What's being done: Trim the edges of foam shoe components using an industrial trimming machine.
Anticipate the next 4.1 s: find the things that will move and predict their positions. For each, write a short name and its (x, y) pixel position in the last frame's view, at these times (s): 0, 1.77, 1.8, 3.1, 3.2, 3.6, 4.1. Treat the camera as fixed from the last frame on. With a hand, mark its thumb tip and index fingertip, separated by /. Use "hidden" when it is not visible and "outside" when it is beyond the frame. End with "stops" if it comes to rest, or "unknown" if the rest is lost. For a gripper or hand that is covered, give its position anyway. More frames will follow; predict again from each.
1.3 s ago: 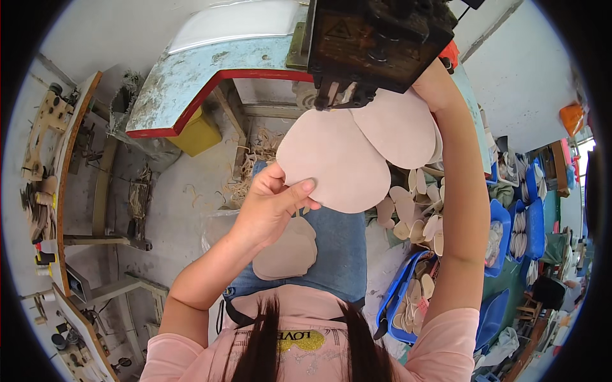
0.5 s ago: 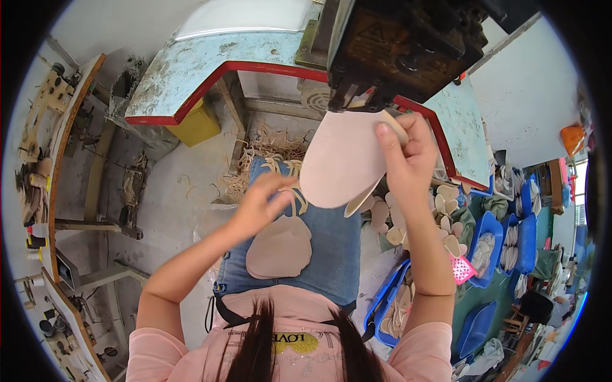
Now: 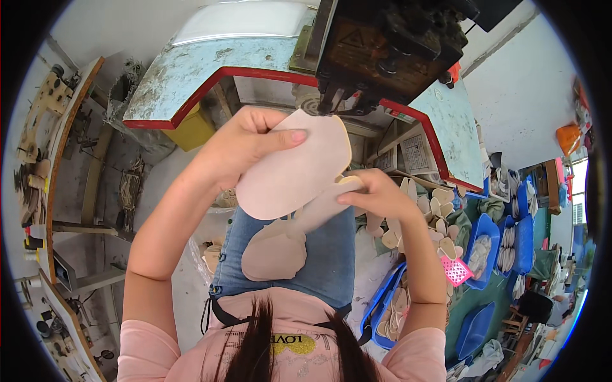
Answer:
stack of beige foam shoe pieces: (274, 254) (274, 254) (274, 254) (303, 249) (284, 246) (263, 257) (238, 262)
beige foam shoe piece: (295, 164) (279, 249) (279, 249) hidden hidden hidden hidden
beige foam shoe piece: (323, 205) (347, 197) (337, 205) (265, 175) stops
left hand: (307, 136)/(313, 139) (274, 243)/(273, 228) (275, 247)/(272, 230) (271, 271)/(260, 218) (256, 271)/(245, 218) (249, 268)/(247, 222) (240, 270)/(234, 229)
right hand: (344, 194)/(340, 180) (348, 166)/(354, 160) (337, 175)/(344, 168) (445, 103)/(444, 105) (447, 113)/(446, 113) (347, 215)/(347, 213) (284, 282)/(274, 274)

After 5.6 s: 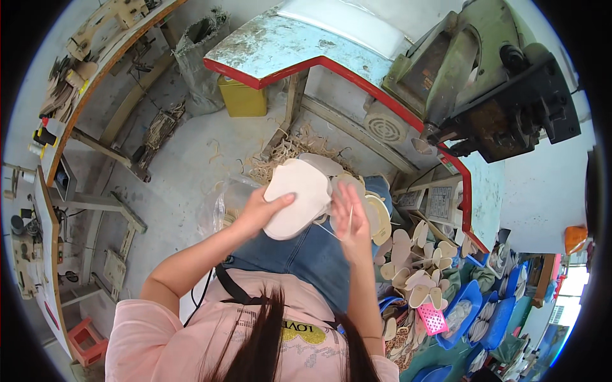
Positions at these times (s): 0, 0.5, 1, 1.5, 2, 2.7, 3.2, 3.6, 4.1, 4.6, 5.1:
stack of beige foam shoe pieces: (297, 198) (284, 162) (320, 200) (249, 210) (236, 222) hidden hidden hidden hidden hidden hidden
white rubber band: (330, 230) (301, 185) (315, 218) (251, 210) hidden hidden hidden hidden hidden hidden hidden
beige foam shoe piece: (321, 163) (321, 163) (321, 163) (321, 163) (322, 160) (376, 188) (422, 181) (397, 161) (407, 179) (418, 183) (402, 174)
beige foam shoe piece: (348, 183) (348, 183) (348, 183) (348, 183) (348, 183) (358, 236) (410, 225) (383, 217) (445, 207) (465, 180) (458, 176)
left hand: (296, 201)/(296, 195) (283, 167)/(283, 165) (304, 216)/(303, 192) (246, 207)/(248, 206) (230, 231)/(224, 218) (375, 183)/(375, 185) (414, 165)/(415, 165) (398, 151)/(395, 154) (390, 161)/(396, 156) (396, 193)/(402, 183) (375, 177)/(380, 167)
right hand: (341, 222)/(342, 185) (342, 217)/(336, 213) (330, 209)/(340, 173) (338, 174)/(342, 170) (330, 162)/(344, 150) (377, 211)/(383, 200) (432, 222)/(434, 218) (408, 211)/(409, 213) (461, 179)/(460, 178) (473, 131)/(469, 126) (465, 126)/(462, 123)

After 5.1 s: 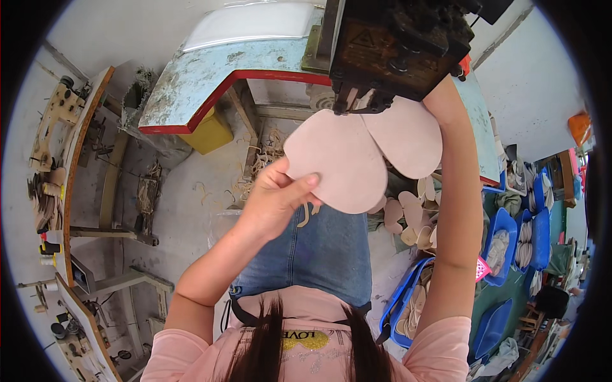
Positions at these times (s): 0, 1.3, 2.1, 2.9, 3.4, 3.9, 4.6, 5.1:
beige foam shoe piece: (337, 160) (303, 240) (303, 240) hidden hidden hidden hidden hidden
beige foam shoe piece: (404, 134) (315, 165) (337, 164) (301, 233) (295, 241) stops
beige foam shoe piece: hidden (352, 203) (411, 146) (377, 159) (339, 145) (328, 170) (333, 166) (353, 161)
beige foam shoe piece: hidden hidden hidden hidden hidden (385, 204) (418, 166) (413, 133)
left hand: (312, 175)/(317, 161) (323, 137)/(329, 139) (310, 164)/(317, 154) (298, 203)/(303, 197) (328, 139)/(330, 140) (328, 147)/(334, 144) (313, 151)/(318, 145) (327, 179)/(335, 164)
right hand: (394, 70)/(389, 68) (368, 195)/(366, 186) (408, 102)/(406, 98) (387, 121)/(391, 120) (363, 138)/(372, 146) (397, 185)/(394, 172) (426, 128)/(425, 126) (406, 67)/(398, 59)

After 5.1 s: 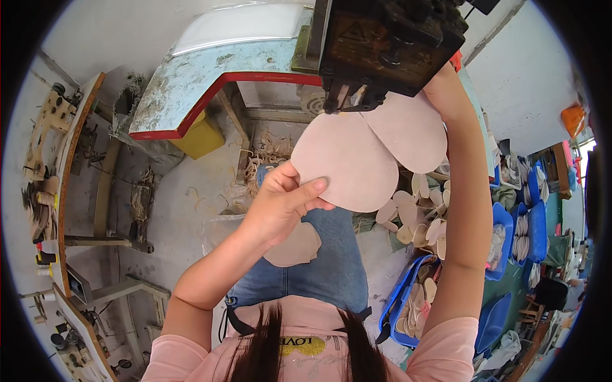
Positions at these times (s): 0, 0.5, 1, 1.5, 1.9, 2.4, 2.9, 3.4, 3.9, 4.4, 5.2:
beige foam shoe piece: (345, 160) (295, 229) (289, 249) (289, 249) (289, 249) (289, 249) hidden hidden hidden hidden hidden
beige foam shoe piece: (406, 129) (380, 158) (321, 156) (331, 171) (332, 167) (304, 152) (288, 249) (288, 249) (288, 249) (288, 249) hidden
beige foam shoe piece: hidden hidden (345, 202) (408, 184) (412, 142) (395, 136) (356, 158) (308, 164) (323, 168) (320, 158) (287, 250)
beige foam shoe piece: hidden hidden hidden hidden hidden hidden (381, 204) (340, 212) (412, 155) (396, 133) (329, 153)
left hand: (319, 180)/(326, 164) (290, 196)/(297, 189) (322, 131)/(327, 139) (314, 144)/(321, 144) (304, 168)/(311, 157) (268, 149)/(275, 137) (298, 201)/(299, 192) (315, 142)/(321, 141) (303, 153)/(308, 144) (294, 162)/(299, 152) (319, 138)/(323, 146)
right hand: (397, 63)/(388, 55) (388, 104)/(388, 104) (359, 145)/(363, 145) (417, 153)/(417, 151) (406, 87)/(406, 86) (391, 74)/(384, 66) (380, 118)/(385, 124) (359, 196)/(358, 190) (408, 107)/(408, 107) (388, 70)/(385, 68) (364, 134)/(370, 139)

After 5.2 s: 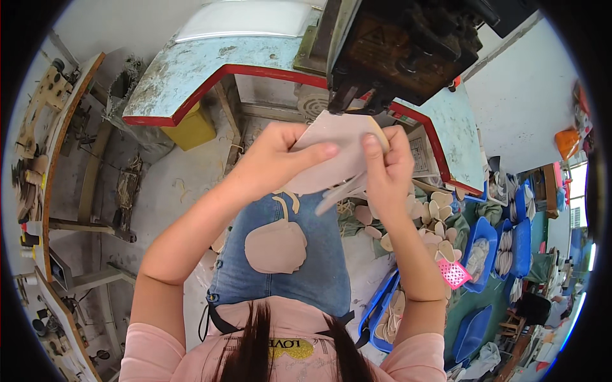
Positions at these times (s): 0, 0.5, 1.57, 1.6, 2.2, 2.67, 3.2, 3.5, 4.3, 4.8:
beige foam shoe piece: (330, 153) (329, 171) (282, 234) (281, 249) (278, 245) (278, 245) (278, 245) (278, 245) hidden hidden
beige foam shoe piece: (339, 194) (402, 194) (381, 161) (375, 161) (306, 158) (332, 170) (340, 161) (291, 140) (278, 247) (278, 247)
beige foam shoe piece: hidden hidden hidden hidden (333, 206) (405, 181) (407, 137) (385, 148) (312, 159) (328, 170)
left hand: (319, 137)/(322, 146) (316, 143)/(324, 143) (282, 194)/(291, 188) (282, 210)/(289, 202) (321, 131)/(322, 135) (315, 147)/(321, 144) (315, 180)/(322, 163) (261, 131)/(267, 124) (326, 138)/(329, 140) (313, 146)/(320, 139)
right hand: (364, 138)/(369, 143) (408, 162)/(408, 158) (394, 106)/(396, 109) (392, 109)/(394, 112) (347, 168)/(346, 160) (414, 148)/(418, 148) (402, 72)/(398, 65) (388, 90)/(384, 80) (352, 147)/(350, 141) (407, 153)/(409, 149)

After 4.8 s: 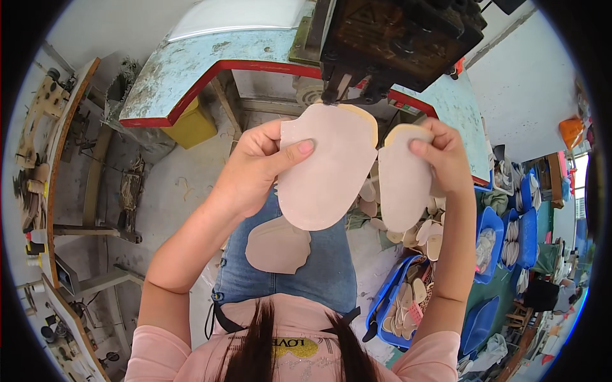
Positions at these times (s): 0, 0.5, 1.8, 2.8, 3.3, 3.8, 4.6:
beige foam shoe piece: (326, 165) (341, 158) (278, 245) (278, 245) (278, 245) hidden hidden
beige foam shoe piece: (405, 178) (404, 132) (295, 155) (330, 160) (275, 129) (277, 245) (277, 245)
beige foam shoe piece: hidden hidden (353, 196) (407, 141) (383, 143) (334, 147) (328, 166)
beige foam shoe piece: hidden hidden hidden hidden hidden (351, 197) (410, 176)
left hand: (309, 141)/(316, 133) (319, 174)/(326, 161) (316, 127)/(316, 128) (304, 165)/(311, 152) (250, 114)/(258, 106) (298, 167)/(299, 166) (307, 142)/(316, 138)
right hand: (409, 145)/(411, 140) (399, 70)/(394, 59) (347, 160)/(335, 129) (401, 82)/(400, 78) (384, 83)/(381, 73) (366, 124)/(376, 131) (414, 139)/(412, 132)

